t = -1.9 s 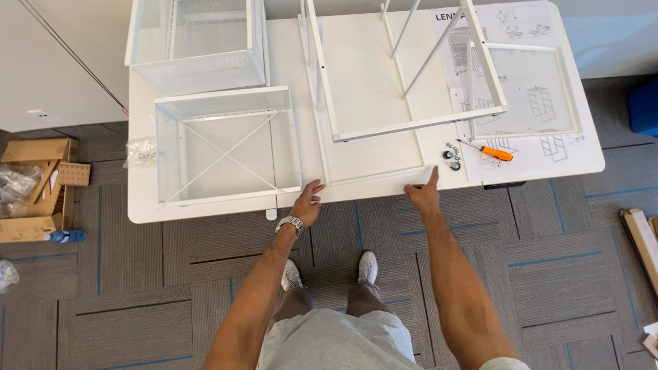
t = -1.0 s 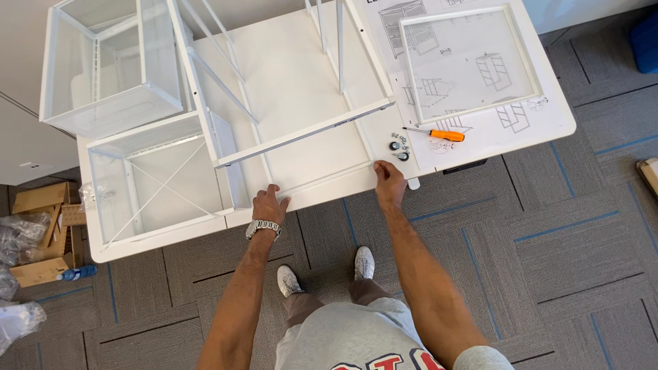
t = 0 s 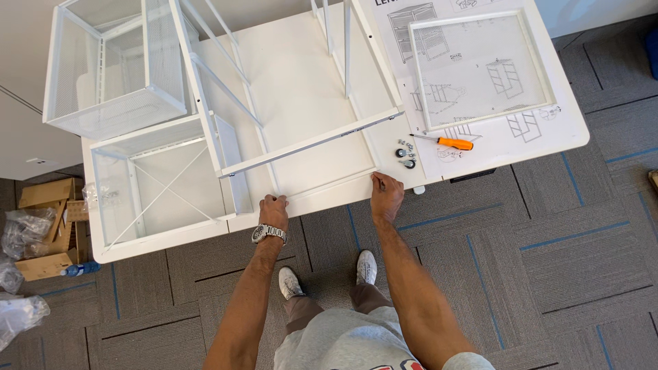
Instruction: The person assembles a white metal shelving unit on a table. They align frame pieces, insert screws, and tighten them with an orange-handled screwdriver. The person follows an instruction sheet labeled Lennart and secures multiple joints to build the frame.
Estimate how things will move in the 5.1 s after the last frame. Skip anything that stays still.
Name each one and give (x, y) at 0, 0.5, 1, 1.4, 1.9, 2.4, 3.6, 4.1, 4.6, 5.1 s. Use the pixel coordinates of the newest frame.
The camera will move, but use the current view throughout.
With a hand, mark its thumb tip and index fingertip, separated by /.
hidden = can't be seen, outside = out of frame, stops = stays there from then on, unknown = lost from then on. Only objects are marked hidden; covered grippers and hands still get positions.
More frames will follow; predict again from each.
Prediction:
orange-handled screwdriver: (448, 142) (448, 142) (448, 142) (448, 142) (448, 142) (448, 142) (448, 142) (446, 140) (407, 204) (388, 209)
right hand: (372, 175)/(375, 173) (371, 174)/(379, 171) (373, 174)/(379, 171) (373, 174)/(378, 170) (373, 173)/(378, 168) (373, 172)/(379, 167) (406, 165)/(410, 157) (453, 150)/(459, 135) (410, 216)/(410, 205) (390, 219)/(392, 209)

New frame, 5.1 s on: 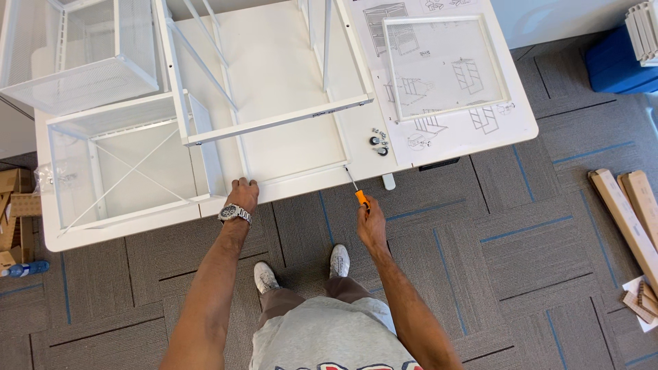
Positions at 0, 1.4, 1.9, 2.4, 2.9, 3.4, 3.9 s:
left hand: (252, 191)/(251, 184) (251, 190)/(251, 185) (250, 193)/(255, 180) (303, 179)/(300, 167) (292, 175)/(279, 175) (292, 176)/(283, 178) (293, 178)/(285, 177)
right hand: (362, 204)/(364, 196) (359, 204)/(366, 196) (352, 208)/(358, 201) (349, 207)/(356, 200) (348, 205)/(355, 200) (356, 201)/(354, 201) (364, 199)/(358, 203)

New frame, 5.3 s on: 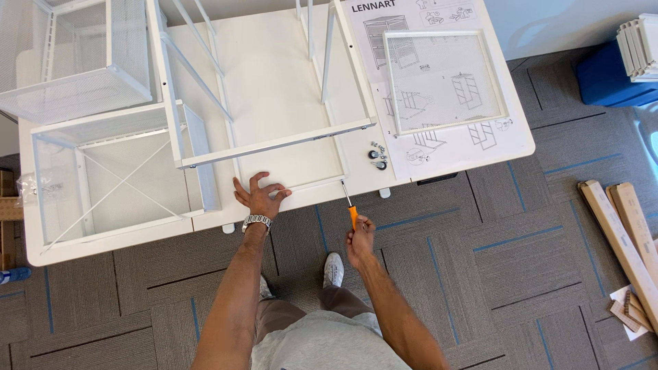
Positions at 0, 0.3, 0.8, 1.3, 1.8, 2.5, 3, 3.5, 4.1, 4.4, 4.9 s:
right hand: (362, 215)/(360, 219) (359, 216)/(360, 220) (351, 218)/(356, 221) (367, 217)/(348, 227) (355, 213)/(355, 219) (355, 215)/(351, 221) (350, 217)/(358, 219) (365, 214)/(355, 222) (369, 216)/(347, 221) (353, 218)/(362, 218) (364, 215)/(364, 222)

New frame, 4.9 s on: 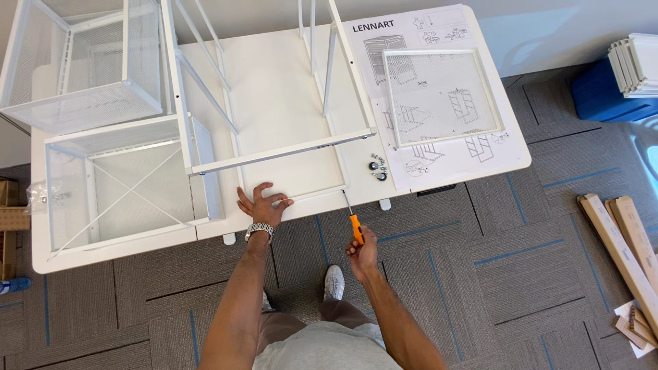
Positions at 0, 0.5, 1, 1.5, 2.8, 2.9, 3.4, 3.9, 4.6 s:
orange-handled screwdriver: (354, 220) (351, 220) (354, 218) (351, 220) (349, 221) (350, 221) (354, 220) (356, 220) (379, 215)
left hand: (292, 201)/(287, 198) (293, 200)/(287, 198) (292, 201)/(287, 199) (292, 200)/(287, 198) (293, 201)/(288, 199) (293, 201)/(289, 198) (293, 201)/(289, 199) (294, 200)/(290, 197) (275, 212)/(268, 192)
right hand: (364, 225)/(364, 231) (367, 224)/(351, 229) (352, 227)/(359, 225) (358, 224)/(351, 228) (352, 222)/(350, 225) (353, 221)/(352, 225) (352, 221)/(355, 221) (348, 224)/(358, 223) (366, 222)/(374, 220)

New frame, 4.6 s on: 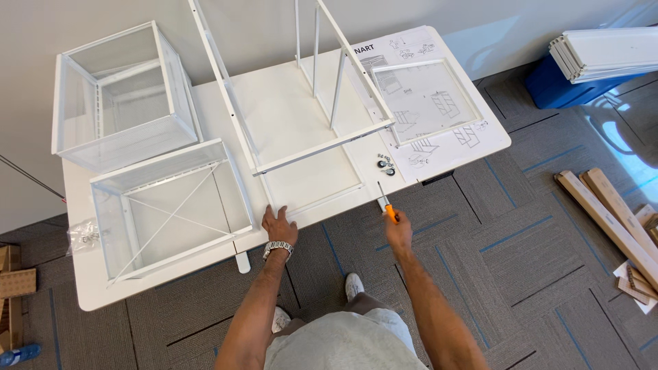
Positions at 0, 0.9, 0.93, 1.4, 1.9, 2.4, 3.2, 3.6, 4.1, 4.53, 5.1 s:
orange-handled screwdriver: (389, 209) (409, 161) (410, 161) (408, 160) (422, 161) stops
left hand: (295, 222)/(285, 204) (265, 228)/(259, 219) (266, 226)/(260, 220) (279, 216)/(262, 220) (279, 220)/(264, 222) (280, 218)/(266, 222) (269, 212)/(261, 215) (274, 210)/(262, 214) (283, 218)/(266, 213) (276, 203)/(264, 203) (280, 198)/(268, 195)
right hand: (382, 213)/(387, 211) (416, 164)/(413, 156) (417, 164)/(413, 155) (415, 156)/(411, 148) (398, 148)/(396, 147) (396, 150)/(394, 148) (376, 167)/(373, 164) (367, 180)/(365, 178) (364, 182)/(361, 180) (367, 183)/(365, 182) (342, 195)/(342, 193)

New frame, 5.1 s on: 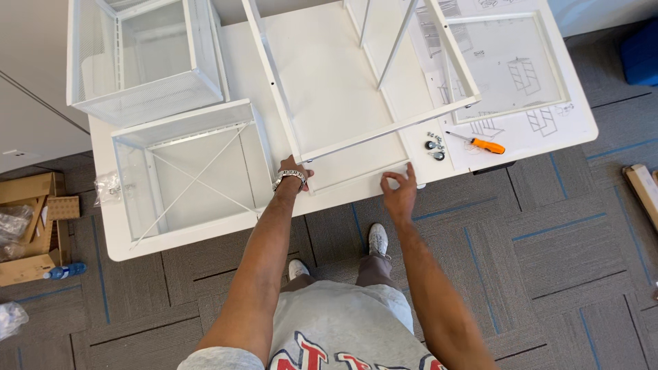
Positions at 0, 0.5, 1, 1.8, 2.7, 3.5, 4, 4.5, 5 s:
left hand: (314, 172)/(301, 167) (310, 184)/(306, 172) (307, 183)/(314, 178) (300, 163)/(300, 156) (308, 184)/(306, 168) (313, 190)/(312, 173) stops
right hand: (383, 179)/(383, 176) (399, 168)/(400, 163) (401, 166)/(402, 161) (373, 196)/(373, 192) (331, 199)/(335, 182) (328, 198)/(330, 180) (335, 194)/(330, 188) (340, 187)/(338, 186) (339, 191)/(338, 190)

